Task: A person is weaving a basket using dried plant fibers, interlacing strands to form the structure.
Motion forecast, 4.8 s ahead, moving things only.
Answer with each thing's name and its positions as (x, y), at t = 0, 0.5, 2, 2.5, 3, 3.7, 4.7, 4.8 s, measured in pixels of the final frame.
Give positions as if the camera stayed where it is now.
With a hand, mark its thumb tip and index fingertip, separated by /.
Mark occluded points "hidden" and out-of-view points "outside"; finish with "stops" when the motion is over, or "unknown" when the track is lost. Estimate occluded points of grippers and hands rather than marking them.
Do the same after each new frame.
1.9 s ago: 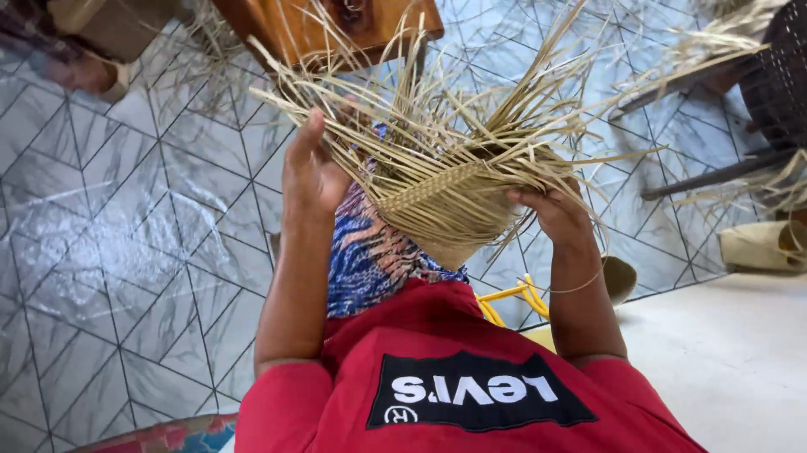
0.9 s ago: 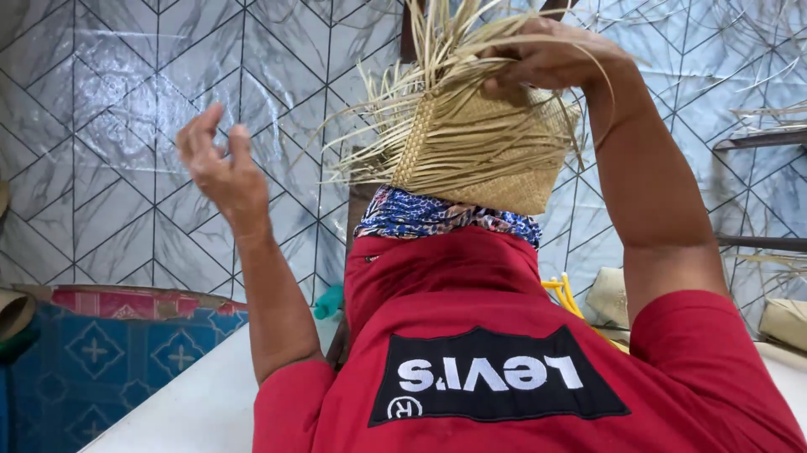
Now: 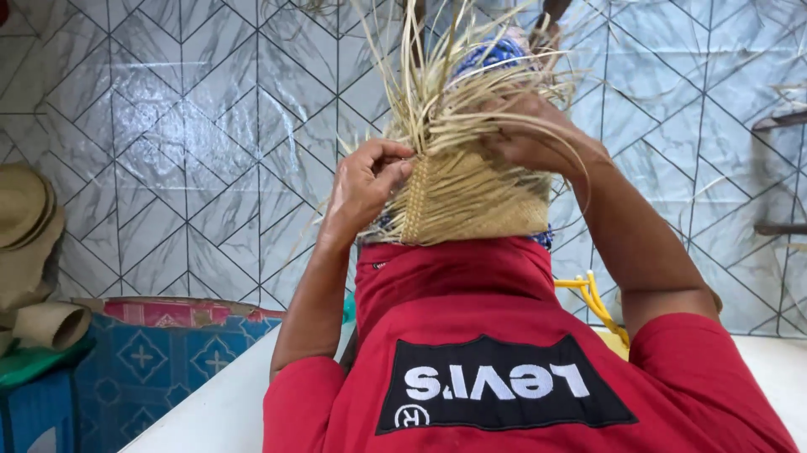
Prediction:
partly woven straw basket: (469, 186) (450, 184) (437, 181) (441, 185) stops
left hand: (410, 165)/(409, 156) (401, 166)/(404, 156) (405, 150)/(401, 150) (402, 138)/(399, 153) (411, 144)/(401, 151) (426, 142)/(412, 146) (416, 125)/(400, 128) (413, 100)/(395, 105)
right hand: (471, 146)/(485, 131) (468, 195)/(470, 159) (407, 168)/(405, 150) (417, 149)/(425, 150) (390, 99)/(394, 116) (422, 128)/(422, 128) (410, 179)/(422, 140) (412, 181)/(422, 145)

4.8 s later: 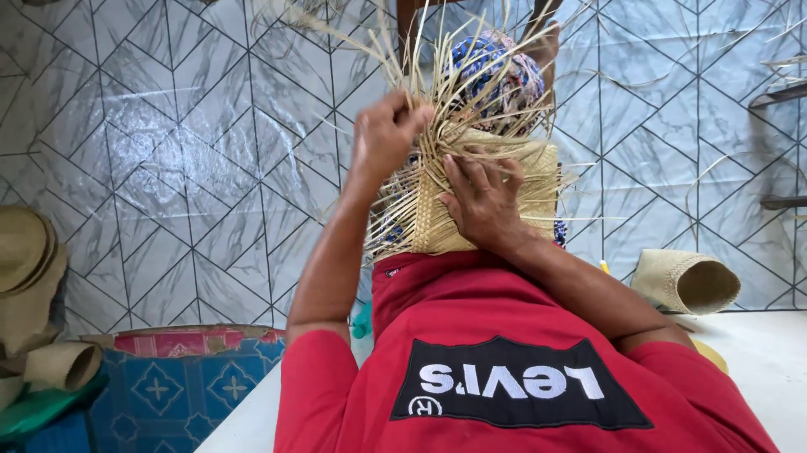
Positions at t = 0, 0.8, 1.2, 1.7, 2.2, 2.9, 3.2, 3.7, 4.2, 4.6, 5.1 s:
partly woven straw basket: (473, 196) (476, 194) (478, 194) (476, 197) (474, 200) (470, 196) (468, 198) (468, 200) (475, 201) (493, 194) (500, 189)
left hand: (436, 114)/(417, 120) (339, 112)/(354, 139) (316, 175)/(304, 174) (456, 163)/(422, 133) (473, 172)/(460, 137) (458, 221)/(462, 221) (458, 222)/(466, 217) (460, 216)/(463, 217) (421, 183)/(430, 185) (436, 120)/(419, 114) (437, 160)/(431, 161)
right hand: (440, 195)/(447, 158) (457, 181)/(448, 160) (451, 189)/(446, 174) (457, 161)/(453, 152) (448, 164)/(447, 154) (444, 155)/(442, 155) (415, 150)/(423, 162) (424, 143)/(426, 159) (465, 171)/(464, 172) (445, 237)/(433, 232) (431, 215)/(405, 208)

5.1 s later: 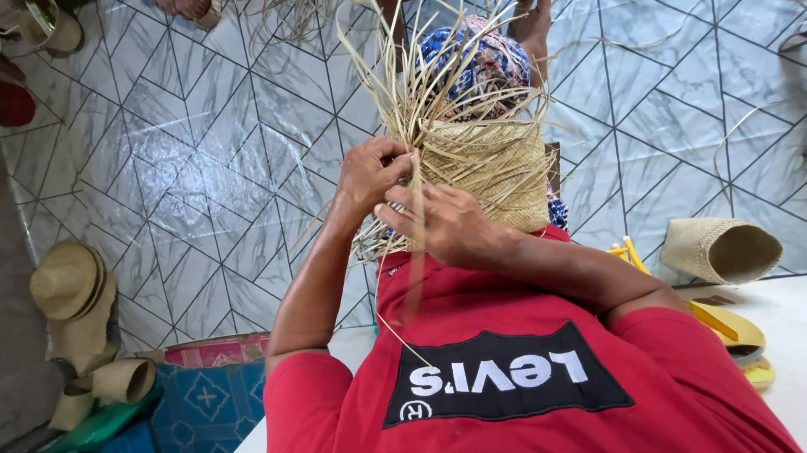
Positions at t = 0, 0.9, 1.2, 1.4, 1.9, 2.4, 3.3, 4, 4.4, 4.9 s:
partly woven straw basket: (477, 179) (482, 175) (474, 184) (470, 186) (469, 186) (462, 190) (464, 188) (459, 192) (458, 184) (462, 191)
left hand: (416, 157)/(411, 158) (427, 150)/(427, 154) (428, 146)/(425, 155) (432, 145)/(428, 149) (423, 148)/(427, 148) (414, 159)/(415, 157) (415, 158)/(419, 152) (412, 157)/(416, 160) stops
right hand: (403, 213)/(376, 210) (390, 227)/(378, 219) (420, 180)/(406, 168) (441, 145)/(445, 138) (443, 128)/(454, 138) (411, 143)/(426, 134) (420, 132)/(427, 135) (408, 126)/(414, 83) (484, 108)/(479, 105) (455, 146)/(465, 141)

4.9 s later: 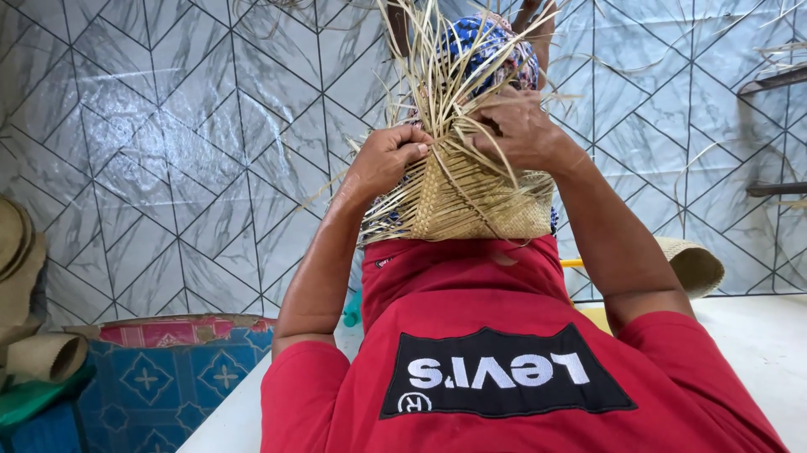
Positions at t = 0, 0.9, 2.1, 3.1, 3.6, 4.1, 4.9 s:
partly woven straw basket: (473, 185) (476, 185) (475, 191) (469, 165) (466, 163) (464, 164) (467, 153)
left hand: (423, 147)/(430, 152) (430, 162)/(430, 162) (429, 168)/(414, 185) (435, 133)/(422, 144) (436, 193)/(423, 196) (383, 131)/(360, 71) outside/(395, 16)
right hand: (471, 138)/(478, 134) (459, 136)/(486, 142) (470, 147)/(488, 164) (475, 151)/(494, 163) (477, 162)/(484, 159) (482, 166)/(482, 167) (488, 162)/(478, 144)

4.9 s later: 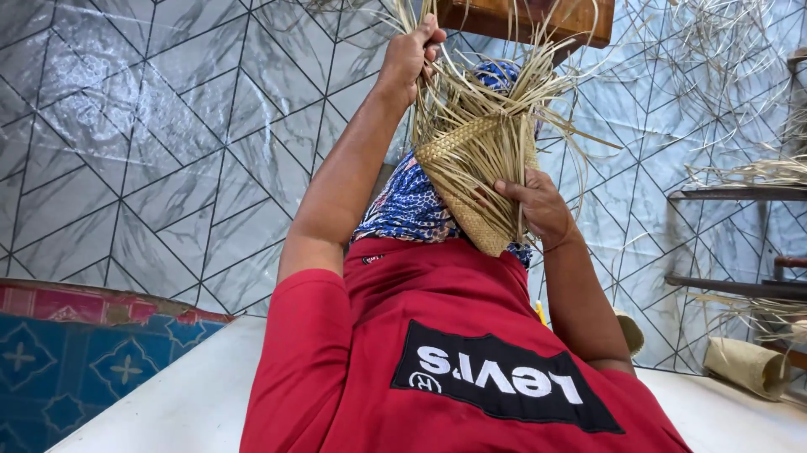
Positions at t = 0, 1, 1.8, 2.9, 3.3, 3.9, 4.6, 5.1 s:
partly woven straw basket: (477, 174) (472, 173) (486, 199) (494, 199) (497, 199) stops
left hand: (431, 19)/(444, 40) (413, 20)/(425, 40) (314, 192)/(291, 216) (461, 152)/(453, 151) (456, 154)/(453, 159) (458, 157)/(468, 161) (457, 158)/(460, 159) (454, 160)/(467, 157)
right hand: (496, 185)/(487, 169) (491, 182)/(487, 182) (506, 193)/(513, 194) (516, 195)/(518, 192) (605, 184)/(617, 146) (513, 164)/(512, 149) (498, 187)/(491, 173) (508, 164)/(507, 146)

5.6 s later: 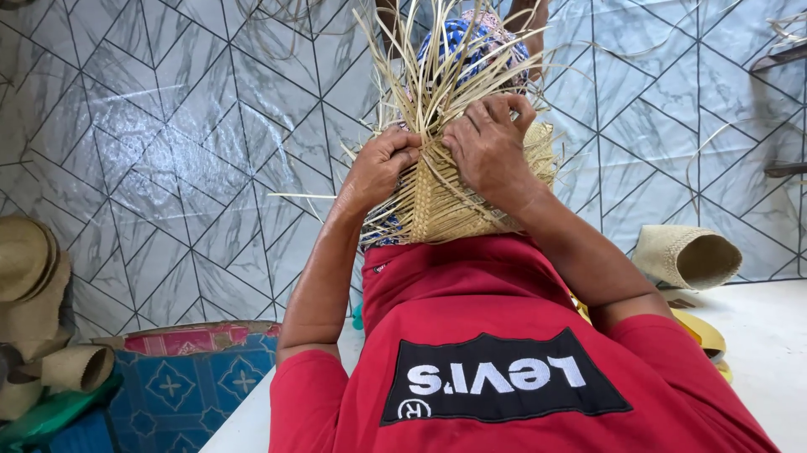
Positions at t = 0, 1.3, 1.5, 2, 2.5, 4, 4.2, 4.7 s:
right hand: (441, 135)/(455, 133) (458, 145)/(456, 147) (441, 149)/(453, 145) (437, 142)/(439, 142) (436, 139)/(450, 134) (429, 162)/(441, 163) (427, 181)/(439, 163) (443, 153)/(451, 136)

